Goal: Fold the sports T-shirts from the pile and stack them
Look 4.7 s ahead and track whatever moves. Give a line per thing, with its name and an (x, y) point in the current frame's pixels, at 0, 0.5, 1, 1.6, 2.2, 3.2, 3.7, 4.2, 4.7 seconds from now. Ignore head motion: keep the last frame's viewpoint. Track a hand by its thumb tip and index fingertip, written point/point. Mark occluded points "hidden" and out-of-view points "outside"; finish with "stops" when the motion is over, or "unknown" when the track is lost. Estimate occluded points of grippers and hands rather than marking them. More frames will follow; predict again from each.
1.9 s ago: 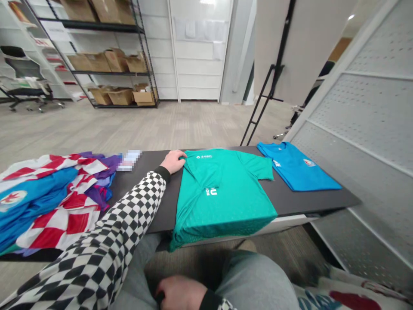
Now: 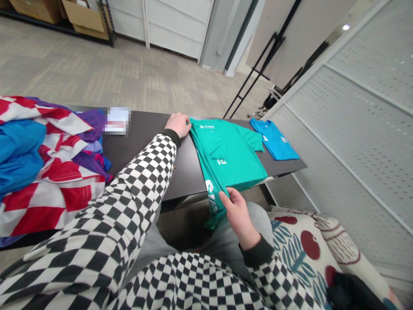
teal green sports T-shirt: (227, 162) (227, 161) (224, 159) (221, 156) (222, 157) (224, 157) (224, 157) (228, 155) (229, 156)
left hand: (191, 125)/(189, 125) (190, 123)/(189, 124) (197, 126)/(199, 128) (189, 124)/(189, 125) (192, 122)/(192, 123) (202, 128)/(203, 129) (209, 135)/(209, 128) (217, 140)/(217, 137) (223, 190)/(216, 187)
right hand: (222, 191)/(222, 194) (227, 192)/(222, 196) (238, 149)/(235, 149) (234, 135)/(232, 136) (240, 140)/(240, 140) (237, 141)/(238, 138) (234, 140)/(235, 137) (231, 182)/(233, 188) (226, 189)/(226, 192)

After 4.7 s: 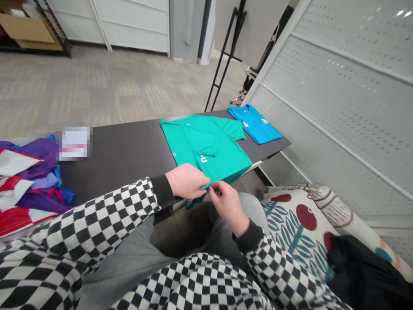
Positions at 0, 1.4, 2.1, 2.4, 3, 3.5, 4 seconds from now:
teal green sports T-shirt: (206, 153) (208, 158) (206, 155) (199, 164) (202, 159) (203, 157) (201, 156)
left hand: (206, 190)/(199, 189) (190, 149)/(190, 139) (183, 145)/(186, 140) (174, 141)/(180, 140) (183, 140)/(179, 137) (177, 143)/(176, 146) (188, 149)/(192, 145)
right hand: (210, 188)/(210, 191) (247, 145)/(245, 148) (226, 120)/(231, 121) (191, 157)/(193, 155) (209, 134)/(207, 135) (198, 118)/(195, 121) unknown

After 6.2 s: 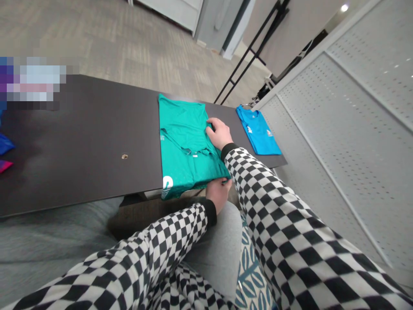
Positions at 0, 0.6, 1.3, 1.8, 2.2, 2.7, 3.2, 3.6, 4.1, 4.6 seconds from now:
left hand: (229, 181)/(229, 184) (225, 188)/(221, 186) (212, 190)/(209, 199) (215, 185)/(208, 198) (218, 191)/(211, 201) (218, 184)/(213, 187) (186, 147)/(185, 150) (212, 182)/(212, 181) (218, 184)/(213, 184) (215, 193)/(210, 200)

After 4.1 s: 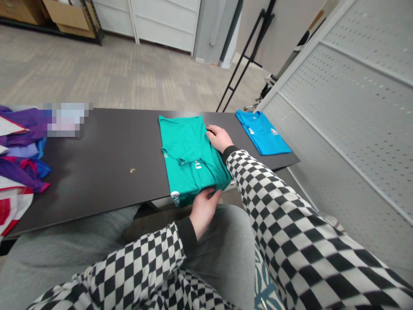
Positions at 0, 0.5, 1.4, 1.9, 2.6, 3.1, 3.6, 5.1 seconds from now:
left hand: (223, 189)/(219, 189) (218, 198)/(215, 205) (214, 220)/(209, 221) (175, 130)/(177, 127) (182, 141)/(180, 126) (170, 135)/(168, 124) (181, 151)/(182, 134) (212, 192)/(206, 191)
right hand: (207, 132)/(204, 129) (207, 134)/(204, 128) (207, 134)/(204, 128) (212, 134)/(205, 128) (196, 133)/(196, 121) stops

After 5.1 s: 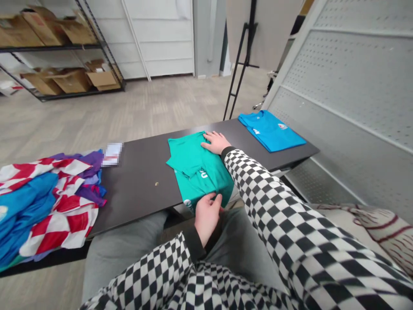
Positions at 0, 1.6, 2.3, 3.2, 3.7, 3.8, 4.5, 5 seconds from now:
teal green sports T-shirt: (199, 169) hidden (203, 179) (203, 220) (209, 214) (208, 215) (211, 212) (191, 190)
right hand: (201, 144)/(203, 134) (244, 185)/(242, 184) (225, 229)/(223, 217) (238, 249)/(229, 220) (251, 265)/(246, 238) (255, 275)/(247, 248) (270, 286)/(257, 279) (251, 190)/(239, 187)

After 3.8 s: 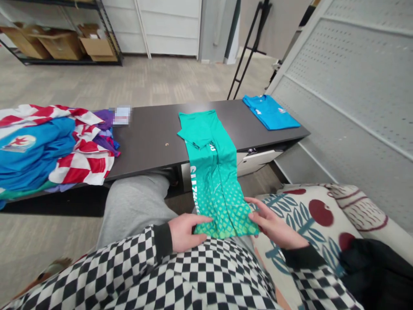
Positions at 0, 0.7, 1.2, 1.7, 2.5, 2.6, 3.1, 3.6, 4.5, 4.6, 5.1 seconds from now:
teal green sports T-shirt: (213, 172) (215, 171) (205, 140) (207, 142) (209, 142) (209, 142) (206, 137) (205, 134) (202, 156) (202, 170) (200, 177)
left hand: (204, 235)/(212, 217) (204, 224)/(204, 221) (200, 146)/(208, 148) (187, 119)/(185, 116) (182, 113)/(186, 113) (181, 112)/(185, 111) (179, 112)/(181, 107) (198, 168)/(202, 161) (172, 183)/(188, 182) (164, 191)/(183, 192) (162, 156)/(169, 155)
right hand: (249, 214)/(243, 200) (259, 224)/(249, 219) (257, 139)/(245, 142) (213, 115)/(215, 114) (217, 109)/(216, 108) (217, 108)/(216, 106) (222, 105)/(223, 105) (231, 158)/(226, 150) (252, 174)/(243, 171) (257, 184)/(249, 182) (236, 152)/(233, 154)

